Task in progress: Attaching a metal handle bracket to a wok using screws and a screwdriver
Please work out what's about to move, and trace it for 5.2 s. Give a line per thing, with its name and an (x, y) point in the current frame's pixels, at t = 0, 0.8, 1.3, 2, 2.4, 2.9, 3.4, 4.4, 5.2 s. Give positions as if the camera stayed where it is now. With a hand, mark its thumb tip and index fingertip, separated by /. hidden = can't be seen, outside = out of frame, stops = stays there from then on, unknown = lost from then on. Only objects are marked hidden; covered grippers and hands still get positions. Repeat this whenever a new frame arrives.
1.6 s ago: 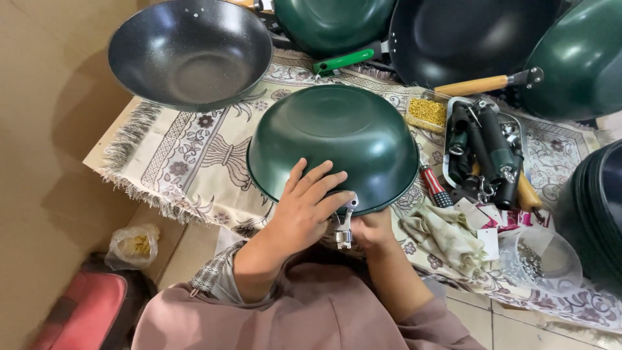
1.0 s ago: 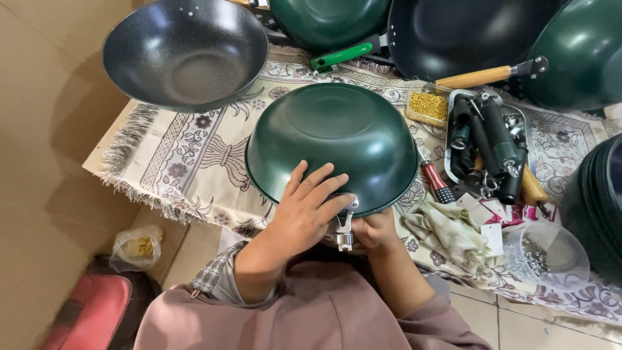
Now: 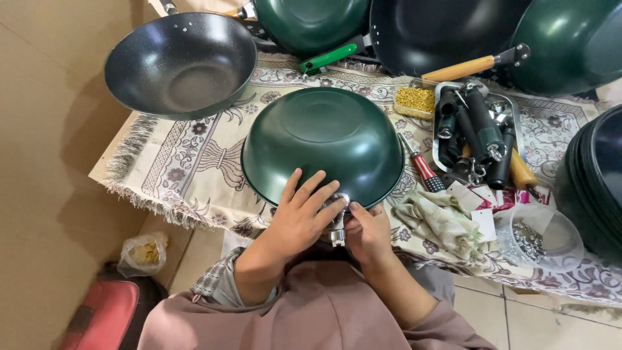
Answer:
dark green wok without handle: (323, 151) (325, 151) (329, 151) (326, 134) (324, 130) (322, 129) (321, 133) stops
metal handle bracket: (338, 217) (338, 213) (347, 214) (346, 200) stops
left hand: (330, 205)/(345, 203) (337, 220)/(338, 206) (353, 211)/(345, 187) (351, 195)/(345, 175) (355, 194)/(348, 173) (354, 193)/(346, 170) (352, 196)/(352, 187) (353, 198)/(346, 177) (352, 198)/(347, 178)
right hand: (351, 200)/(358, 202) (351, 197)/(359, 186) (361, 198)/(369, 188) (445, 221)/(450, 210) (541, 214)/(537, 206) (527, 228)/(526, 229) (524, 225)/(523, 228) (537, 232)/(533, 229) (526, 234)/(530, 237)

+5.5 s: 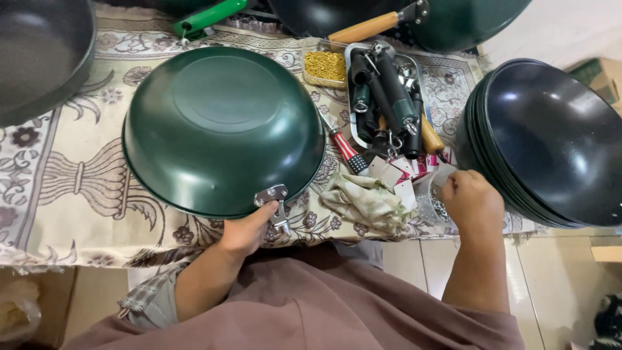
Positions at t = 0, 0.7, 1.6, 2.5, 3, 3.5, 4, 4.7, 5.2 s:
small silver fastener: hidden (294, 191) (278, 195) (277, 195) (276, 195) (276, 195) (279, 195) stops
left hand: (280, 200)/(270, 177) (289, 189)/(277, 176) stops
right hand: (454, 180)/(453, 181) (298, 189)/(296, 186) (281, 194)/(283, 188) (281, 195)/(279, 191) (280, 196)/(279, 191) (283, 198)/(278, 192) (285, 198)/(281, 190) (300, 192)/(285, 191) (301, 191)/(287, 191)

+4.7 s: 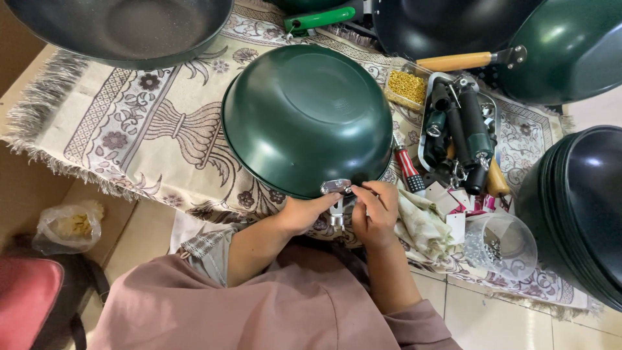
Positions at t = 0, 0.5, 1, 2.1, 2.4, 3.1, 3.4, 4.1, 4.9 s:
right hand: (364, 193)/(352, 187) (365, 192)/(354, 187) (363, 192)/(352, 190) (349, 192)/(350, 187) (350, 193)/(348, 186) (353, 191)/(348, 185) (349, 192)/(350, 188) stops

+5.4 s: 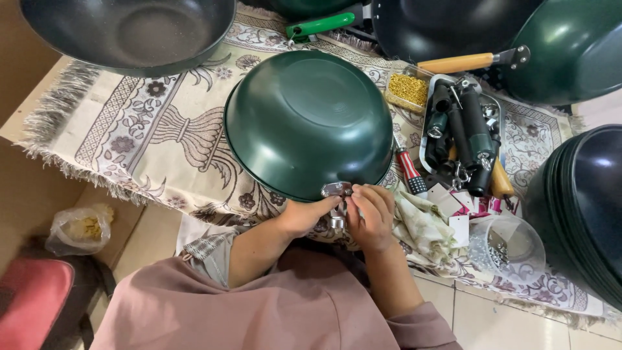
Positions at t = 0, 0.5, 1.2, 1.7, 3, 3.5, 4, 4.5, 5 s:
dark green wok without handle: (308, 125) (307, 126) (309, 127) (306, 129) (309, 142) stops
metal handle bracket: (337, 199) (335, 201) (335, 199) (331, 198) (329, 213) stops
left hand: (356, 192)/(347, 181) (356, 194)/(345, 183) (351, 191)/(341, 182) (347, 184)/(343, 182) (341, 205)/(338, 203) (337, 202)/(336, 199) (341, 206)/(339, 197) (337, 204)/(336, 196) (345, 209)/(339, 206)
right hand: (347, 197)/(353, 193) (346, 196)/(350, 193) (347, 196)/(347, 187) (344, 207)/(330, 199) (345, 218)/(328, 216) (343, 215)/(331, 211) (346, 220)/(337, 213) (344, 214)/(338, 207) (345, 211)/(349, 203)

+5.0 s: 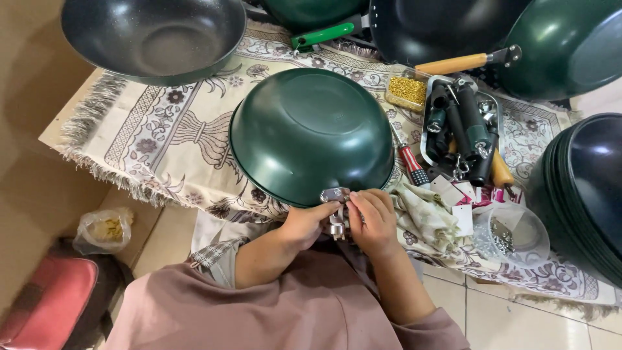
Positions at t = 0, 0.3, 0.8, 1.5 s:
left hand: (348, 200)/(343, 197) (346, 201)/(342, 198) (340, 201)/(335, 189) (329, 212)/(330, 191)

